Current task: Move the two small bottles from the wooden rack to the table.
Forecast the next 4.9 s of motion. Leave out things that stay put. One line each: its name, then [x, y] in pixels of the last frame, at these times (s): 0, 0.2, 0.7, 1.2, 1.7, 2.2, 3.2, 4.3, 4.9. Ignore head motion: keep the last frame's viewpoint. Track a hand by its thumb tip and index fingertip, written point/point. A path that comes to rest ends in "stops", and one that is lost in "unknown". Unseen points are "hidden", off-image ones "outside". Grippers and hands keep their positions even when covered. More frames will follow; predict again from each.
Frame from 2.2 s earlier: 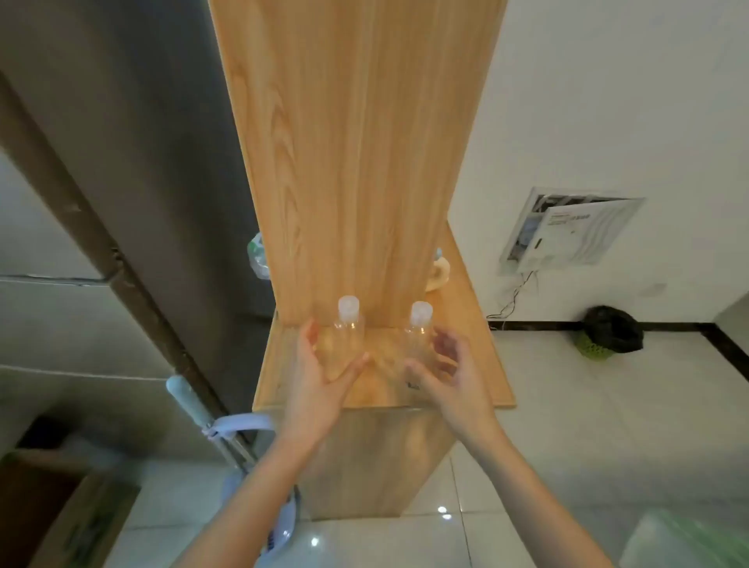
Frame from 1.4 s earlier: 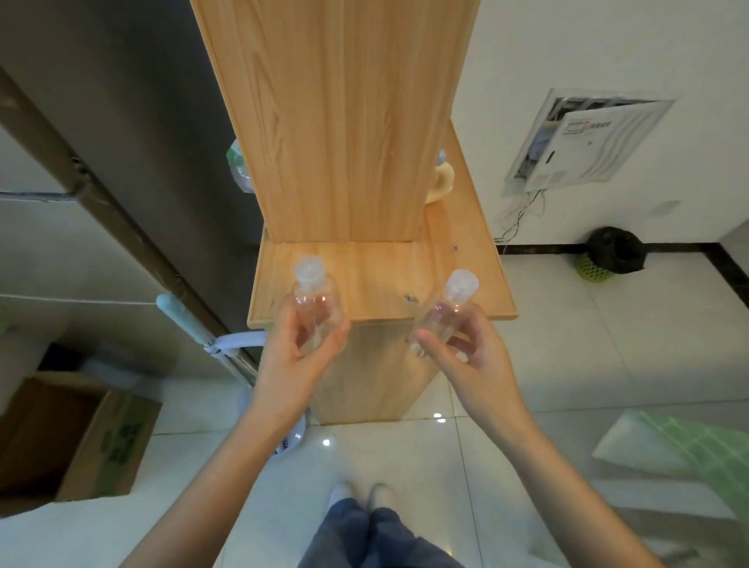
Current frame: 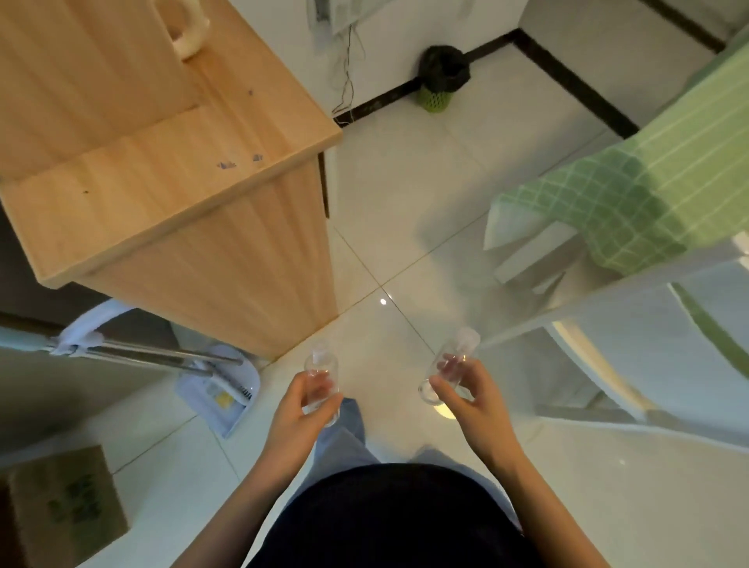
small clear plastic bottle: [321, 382] [377, 403] [590, 535] outside outside outside outside outside outside
small clear plastic bottle: [448, 367] [511, 415] outside outside outside outside outside outside outside
small translucent bottle cap: [320, 356] [383, 379] [626, 512] outside outside outside outside outside outside
small translucent bottle cap: [467, 338] [540, 392] outside outside outside outside outside outside outside
left hand: [338, 393]/[331, 374] [394, 415]/[387, 396] [606, 560]/[600, 529] outside outside outside outside outside outside
right hand: [432, 374]/[438, 362] [494, 421]/[501, 405] outside outside outside outside outside outside outside

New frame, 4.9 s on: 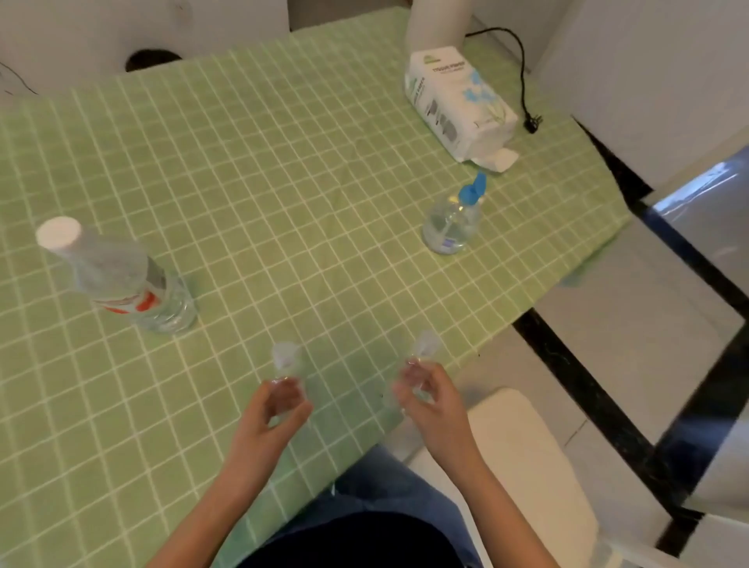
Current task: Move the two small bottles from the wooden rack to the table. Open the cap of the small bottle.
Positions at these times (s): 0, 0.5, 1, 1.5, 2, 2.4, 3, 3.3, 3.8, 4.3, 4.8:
small clear plastic bottle: [287, 386] [321, 336] [365, 298] [342, 273] [331, 272] [362, 285] stops
small clear plastic bottle: [412, 372] [413, 277] [445, 246] [414, 244] [416, 256] [428, 272] [427, 292] stops
small translucent bottle cap: [284, 354] [313, 309] [355, 277] [331, 252] [318, 250] [343, 260] stops
small translucent bottle cap: [427, 343] [412, 259] [433, 233] [411, 209] [403, 216] [414, 230] [420, 260] [419, 267] [418, 264] stops
left hand: [309, 408]/[304, 385] [345, 350]/[334, 333] [386, 302]/[365, 288] [363, 280]/[342, 262] [355, 277]/[329, 263] [386, 302]/[334, 287] [412, 289]/[395, 273] [422, 294]/[397, 285] [412, 293]/[396, 291] [416, 294]/[397, 289] [422, 297]/[400, 288]
right hand: [392, 388]/[399, 369] [394, 307]/[396, 293] [429, 274]/[415, 261] [402, 251]/[387, 228] [392, 259]/[385, 238] [409, 276]/[390, 251] [427, 258]/[405, 246] [416, 265]/[409, 263] stops

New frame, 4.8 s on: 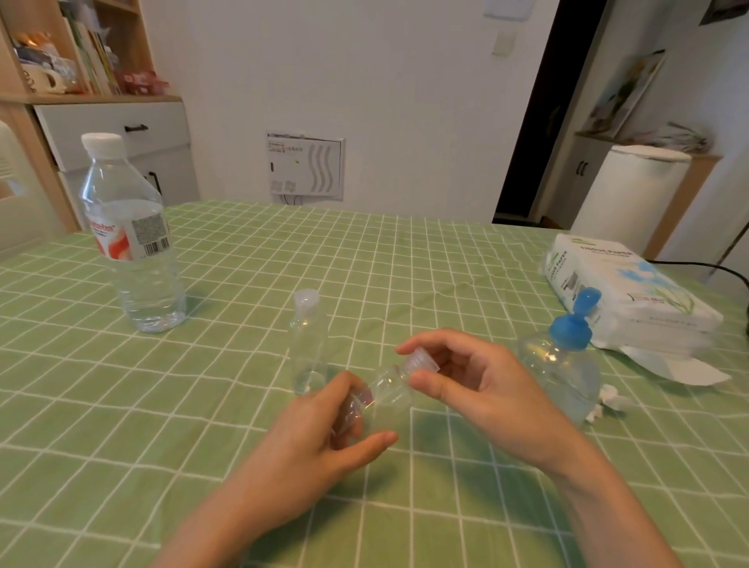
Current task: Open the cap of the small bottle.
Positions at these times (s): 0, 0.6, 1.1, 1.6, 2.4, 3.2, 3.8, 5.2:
small clear plastic bottle: [307, 347] [307, 347] [307, 347] [307, 347] [307, 347] [342, 454] [337, 447] [325, 429]
small clear plastic bottle: [377, 401] [391, 346] [377, 334] [382, 331] [383, 337] stops
small translucent bottle cap: [307, 300] [307, 300] [307, 300] [307, 300] [307, 300] [390, 419] [380, 418] [415, 407]
small translucent bottle cap: [420, 365] [445, 342] [427, 356] [413, 368] stops
left hand: [397, 442]/[376, 413] [411, 369]/[397, 334] [399, 349]/[376, 321] [401, 350]/[375, 320] [339, 348]/[281, 316] [377, 485]/[341, 468] [364, 489]/[333, 459] [355, 455]/[325, 449]
right hand: [404, 380]/[392, 354] [428, 347]/[433, 329] [400, 363]/[412, 363] [401, 371]/[412, 348] [386, 412]/[392, 397] [349, 417]/[373, 420] [352, 424]/[371, 420] [400, 410]/[410, 387]

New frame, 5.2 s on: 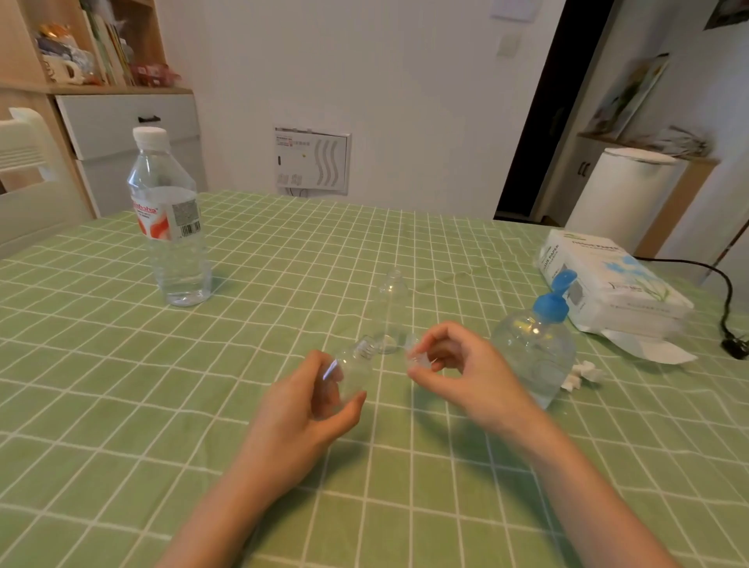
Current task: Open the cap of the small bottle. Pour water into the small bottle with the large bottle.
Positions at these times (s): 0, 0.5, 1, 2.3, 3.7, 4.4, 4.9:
small clear plastic bottle: [343, 377] [338, 372] [403, 356] [529, 329] [533, 332] stops
small translucent bottle cap: [418, 362] [405, 380] hidden [420, 372] stops
left hand: [367, 401]/[342, 395] [362, 394]/[340, 388] [426, 385]/[415, 356] [546, 325]/[547, 319] stops
right hand: [404, 369]/[413, 350] [392, 392]/[400, 364] [478, 375]/[471, 365] [501, 227]/[499, 267] [505, 239]/[501, 274] [503, 258]/[501, 272] [504, 254]/[503, 263]

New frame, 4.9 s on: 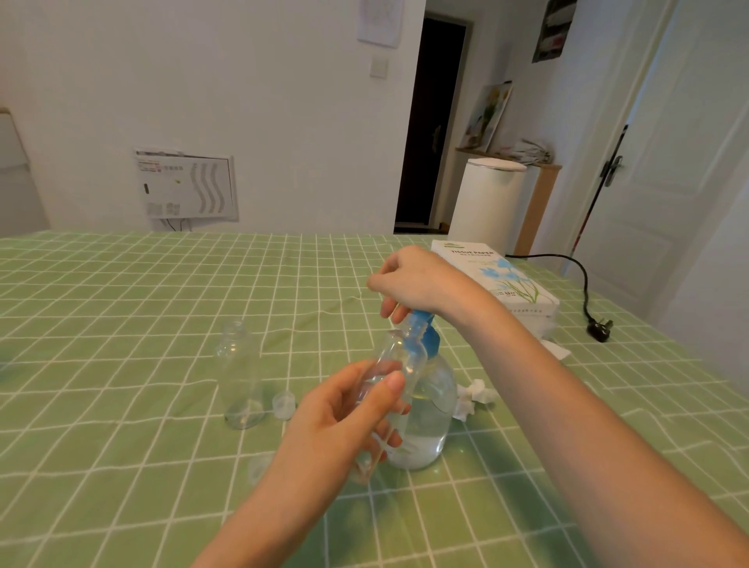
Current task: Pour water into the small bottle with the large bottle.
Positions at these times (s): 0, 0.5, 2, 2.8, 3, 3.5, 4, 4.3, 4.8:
right hand: [370, 281]/[375, 289] [368, 301]/[364, 303] [367, 287]/[367, 279] [367, 277]/[371, 287] [362, 277]/[369, 285] [367, 288]/[371, 293] [367, 299]/[369, 302] [367, 282]/[370, 288] [366, 295]/[367, 298]

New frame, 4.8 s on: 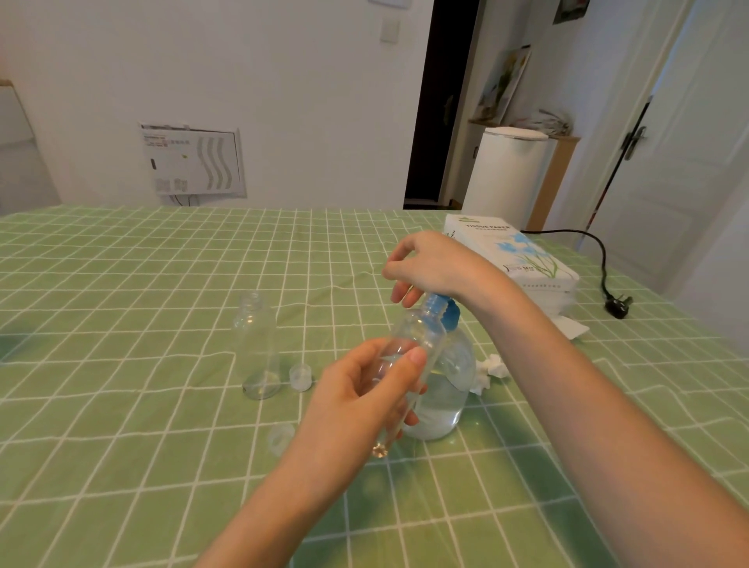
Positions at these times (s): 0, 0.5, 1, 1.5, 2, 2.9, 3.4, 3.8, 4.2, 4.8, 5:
right hand: [383, 268]/[383, 271] [380, 283]/[380, 272] [382, 266]/[381, 266] [384, 262]/[387, 272] [378, 278]/[379, 279] [379, 272]/[379, 275] [385, 263]/[384, 267] [378, 268]/[383, 270] [381, 265]/[385, 269] [378, 254]/[377, 258] [374, 270]/[377, 270]

